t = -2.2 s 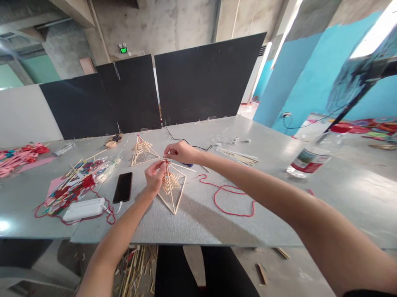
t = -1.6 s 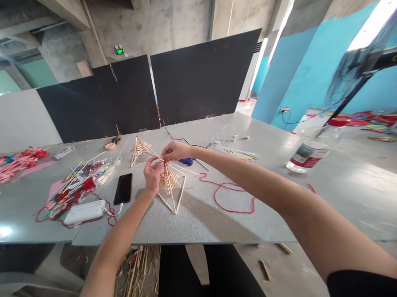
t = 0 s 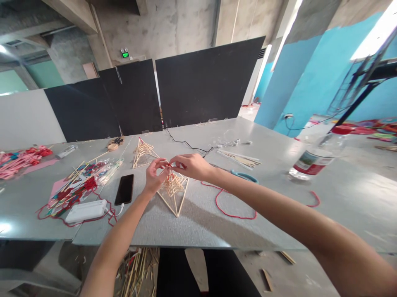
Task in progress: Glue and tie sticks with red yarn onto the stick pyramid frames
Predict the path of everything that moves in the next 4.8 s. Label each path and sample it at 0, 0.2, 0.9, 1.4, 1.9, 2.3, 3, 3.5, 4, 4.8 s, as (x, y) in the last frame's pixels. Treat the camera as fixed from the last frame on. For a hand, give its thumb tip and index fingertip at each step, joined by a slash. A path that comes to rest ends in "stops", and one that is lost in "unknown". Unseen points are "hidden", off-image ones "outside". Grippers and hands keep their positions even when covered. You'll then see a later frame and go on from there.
left hand: (171, 168)/(166, 161) (171, 170)/(165, 160) (171, 167)/(162, 160) (167, 166)/(163, 160) (168, 163)/(169, 161) stops
right hand: (172, 168)/(170, 165) (168, 167)/(165, 169) (161, 168)/(163, 163) (170, 164)/(172, 163) (172, 161)/(174, 165) (168, 166)/(169, 168) (174, 174)/(167, 168) (170, 164)/(169, 163) (171, 169)/(167, 167) (175, 171)/(169, 166)

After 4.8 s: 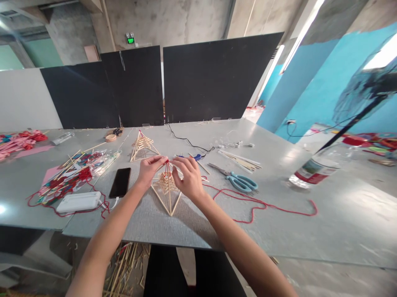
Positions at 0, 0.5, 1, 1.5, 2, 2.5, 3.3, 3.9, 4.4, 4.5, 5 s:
blue hot glue gun: (196, 157) (196, 157) (196, 157) (196, 157) (196, 157) (196, 157) (196, 157) (196, 157) (196, 157) (196, 157) (184, 136)
thin wooden stick: hidden hidden hidden (178, 170) hidden hidden (180, 168) (182, 167) (186, 165) stops
left hand: (167, 158)/(166, 158) (167, 158)/(166, 158) (167, 161)/(165, 158) (166, 161)/(163, 152) (166, 160)/(161, 149) (167, 160)/(162, 152) (167, 157)/(163, 151) (167, 157)/(163, 156) (165, 158)/(162, 159) stops
right hand: (175, 169)/(168, 163) (172, 163)/(169, 164) (173, 165)/(167, 164) (172, 171)/(173, 166) (174, 169)/(173, 169) (176, 168)/(174, 169) (177, 166)/(174, 166) (177, 165)/(174, 166) (210, 155)/(200, 151) (206, 157)/(196, 154) (193, 161)/(188, 158)

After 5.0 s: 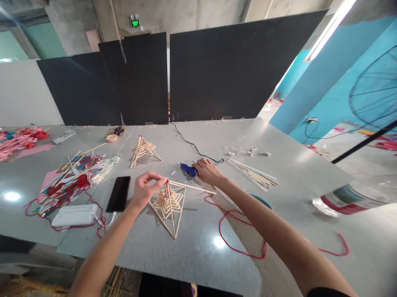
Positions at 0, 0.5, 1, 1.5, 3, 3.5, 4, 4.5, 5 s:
wooden stick pyramid frame with red yarn: (169, 206) (169, 203) (170, 199) (171, 194) (179, 180) stops
blue hot glue gun: (190, 170) (209, 152) (194, 167) (202, 158) (198, 154) stops
left hand: (165, 180)/(161, 181) (166, 181)/(163, 182) (168, 181)/(165, 181) (167, 171)/(164, 171) (174, 163)/(172, 163) stops
right hand: (198, 172)/(193, 169) (200, 157)/(207, 157) (192, 172)/(193, 167) (198, 164)/(199, 158) (199, 160)/(198, 155) stops

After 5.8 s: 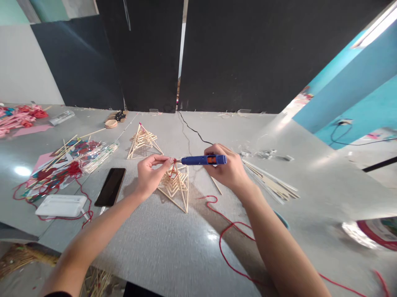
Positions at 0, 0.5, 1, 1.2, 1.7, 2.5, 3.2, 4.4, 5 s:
blue hot glue gun: (204, 160) (203, 163) (204, 161) (204, 160) (206, 159) (204, 157) (212, 149) (170, 113) (151, 132)
left hand: (172, 160)/(170, 160) (173, 160)/(170, 160) (173, 160)/(170, 161) (174, 160)/(170, 161) (173, 161)/(169, 157) (172, 159)/(170, 155) (172, 159)/(171, 156) (185, 124)/(190, 125) (153, 137)/(152, 129)
right hand: (208, 161)/(206, 159) (210, 159)/(206, 161) (210, 159)/(208, 159) (210, 159)/(207, 159) (211, 159)/(210, 157) (207, 159)/(207, 157) (211, 154)/(214, 151) (177, 129)/(176, 108) (197, 144)/(192, 142)

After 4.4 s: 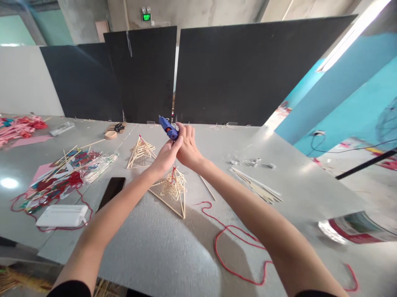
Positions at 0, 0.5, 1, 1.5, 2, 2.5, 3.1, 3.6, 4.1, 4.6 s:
blue hot glue gun: (169, 129) (152, 143) (156, 157) (160, 160) (160, 159) (160, 159) (160, 158) (157, 156) (160, 159) (159, 159)
left hand: (183, 139)/(186, 139) (154, 148)/(153, 141) (156, 164)/(153, 160) (157, 170)/(154, 168) (156, 170)/(154, 170) (156, 169)/(154, 169) (156, 169)/(153, 169) (154, 168)/(151, 167) (156, 171)/(154, 171) (155, 171)/(153, 171)
right hand: (175, 141)/(174, 124) (193, 155)/(188, 153) (185, 162)/(184, 164) (178, 166)/(174, 164) stops

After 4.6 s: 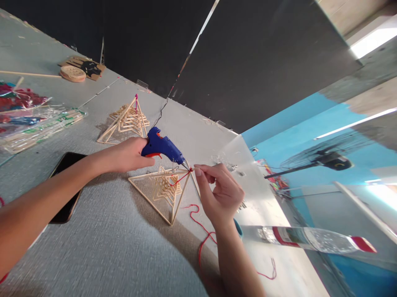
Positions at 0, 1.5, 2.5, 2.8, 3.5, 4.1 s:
blue hot glue gun: (162, 146) (161, 146) (164, 146) (162, 141) (163, 147) (158, 134)
left hand: (151, 164)/(147, 161) (153, 164)/(150, 159) (156, 165)/(152, 162) (154, 161)/(151, 157) (153, 164)/(151, 160) (157, 151)/(149, 150)

